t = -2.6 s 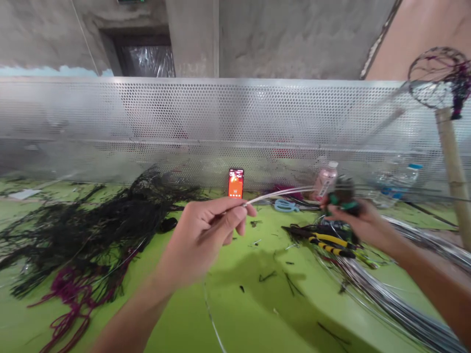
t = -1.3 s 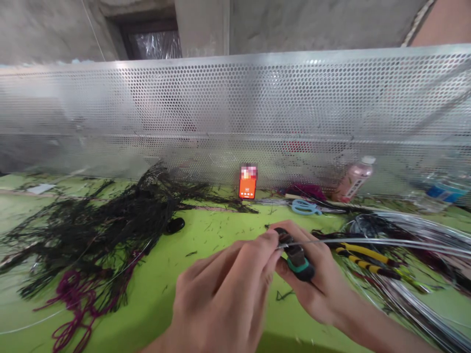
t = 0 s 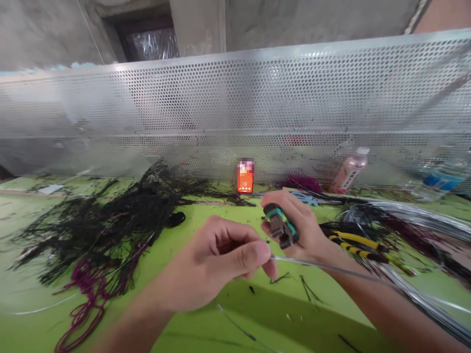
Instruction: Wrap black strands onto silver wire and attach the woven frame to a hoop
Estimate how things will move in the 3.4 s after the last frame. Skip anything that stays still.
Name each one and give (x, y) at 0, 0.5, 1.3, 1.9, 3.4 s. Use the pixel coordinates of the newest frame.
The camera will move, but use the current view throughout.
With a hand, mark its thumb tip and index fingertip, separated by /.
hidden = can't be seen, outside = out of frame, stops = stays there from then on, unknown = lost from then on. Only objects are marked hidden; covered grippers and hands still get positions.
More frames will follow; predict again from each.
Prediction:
green-handled pliers: (280, 225) (280, 223) (284, 228) (278, 225) outside
loop of silver wire: (287, 259) (287, 244) (295, 253) (285, 251) (261, 232)
left hand: (280, 250)/(276, 288) (281, 245)/(277, 272) (289, 253)/(289, 279) (284, 257)/(272, 272) (234, 207)/(234, 203)
right hand: (268, 227)/(263, 211) (268, 218)/(263, 202) (269, 217)/(266, 205) (257, 210)/(264, 215) (420, 149)/(428, 149)

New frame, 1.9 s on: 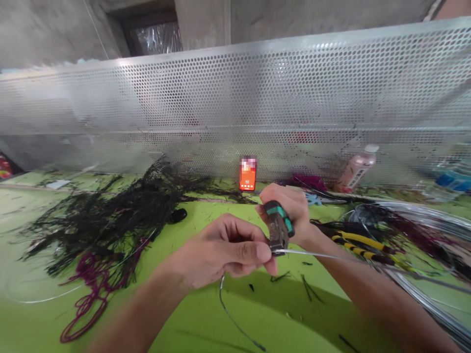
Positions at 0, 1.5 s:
green-handled pliers: (278, 225) outside
loop of silver wire: (283, 252) (260, 232)
left hand: (281, 259)/(269, 273) (232, 206)/(233, 202)
right hand: (257, 209)/(264, 214) (434, 147)/(442, 148)

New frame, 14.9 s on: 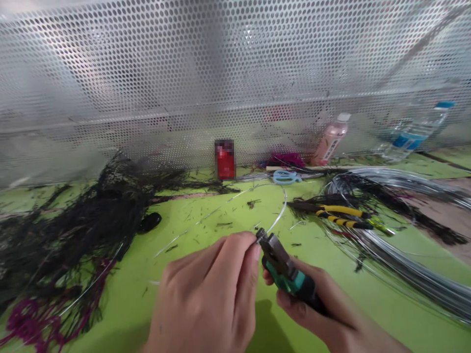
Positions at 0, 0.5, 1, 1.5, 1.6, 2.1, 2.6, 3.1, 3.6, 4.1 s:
green-handled pliers: (287, 272) (279, 267) (273, 255) (279, 272) (281, 274) (287, 279) (260, 254) (242, 234) (262, 237) (240, 235)
loop of silver wire: (281, 213) (272, 212) (250, 203) (255, 203) (256, 205) (254, 209) (246, 210) (225, 194) (229, 193) (240, 194)
left hand: (250, 250)/(255, 258) (240, 251)/(248, 260) (221, 241)/(231, 242) (222, 249)/(232, 254) (226, 248)/(234, 256) (228, 250)/(234, 258) (225, 246)/(218, 298) (206, 226)/(208, 265) (196, 231)/(204, 265) (206, 239)/(213, 282)
right hand: (281, 289)/(272, 259) (266, 286)/(273, 294) (264, 270)/(278, 280) (270, 291)/(265, 295) (267, 300)/(267, 307) (274, 305)/(280, 309) (246, 264)/(247, 265) (223, 241)/(228, 242) (247, 249)/(249, 251) (222, 247)/(218, 243)

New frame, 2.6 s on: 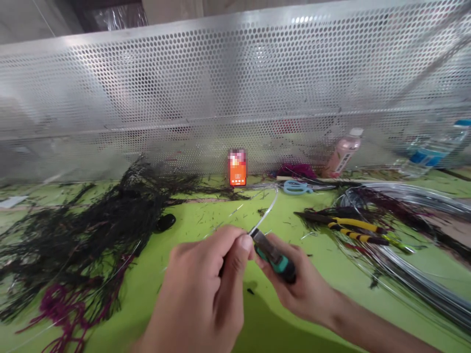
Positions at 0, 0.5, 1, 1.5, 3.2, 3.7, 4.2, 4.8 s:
green-handled pliers: (274, 257) (257, 237) (278, 239) (258, 236) (407, 228) (360, 147) (278, 224) (272, 233)
loop of silver wire: (269, 210) (251, 195) (255, 195) (265, 196) (253, 169) (341, 176) (370, 173) (311, 186)
left hand: (251, 239)/(245, 283) (236, 220)/(235, 255) (229, 223)/(232, 255) (237, 230)/(241, 269) (192, 210)/(203, 205) (209, 217)/(222, 209) (229, 212)/(242, 214) (235, 218)/(244, 216)
right hand: (261, 265)/(261, 267) (240, 241)/(243, 243) (264, 249)/(265, 252) (240, 245)/(237, 242) (399, 255)/(327, 231) (342, 153)/(325, 154) (267, 229)/(255, 210) (253, 234)/(244, 216)

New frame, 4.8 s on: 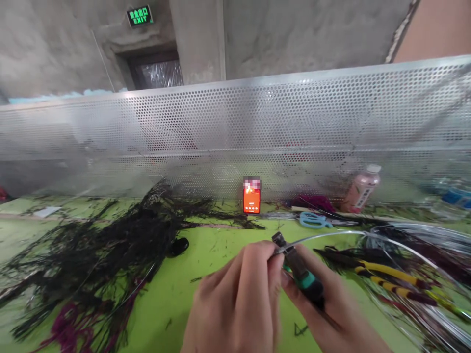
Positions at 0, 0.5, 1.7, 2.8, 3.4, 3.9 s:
green-handled pliers: (300, 273) hidden (306, 274) (303, 260) stops
loop of silver wire: (342, 233) (331, 239) (338, 241) (319, 232) (328, 231) (332, 230)
left hand: (268, 255)/(277, 254) (269, 252)/(276, 281) (296, 253)/(291, 298) (271, 256)/(283, 264) (272, 256)/(286, 279) (282, 255)/(295, 293)

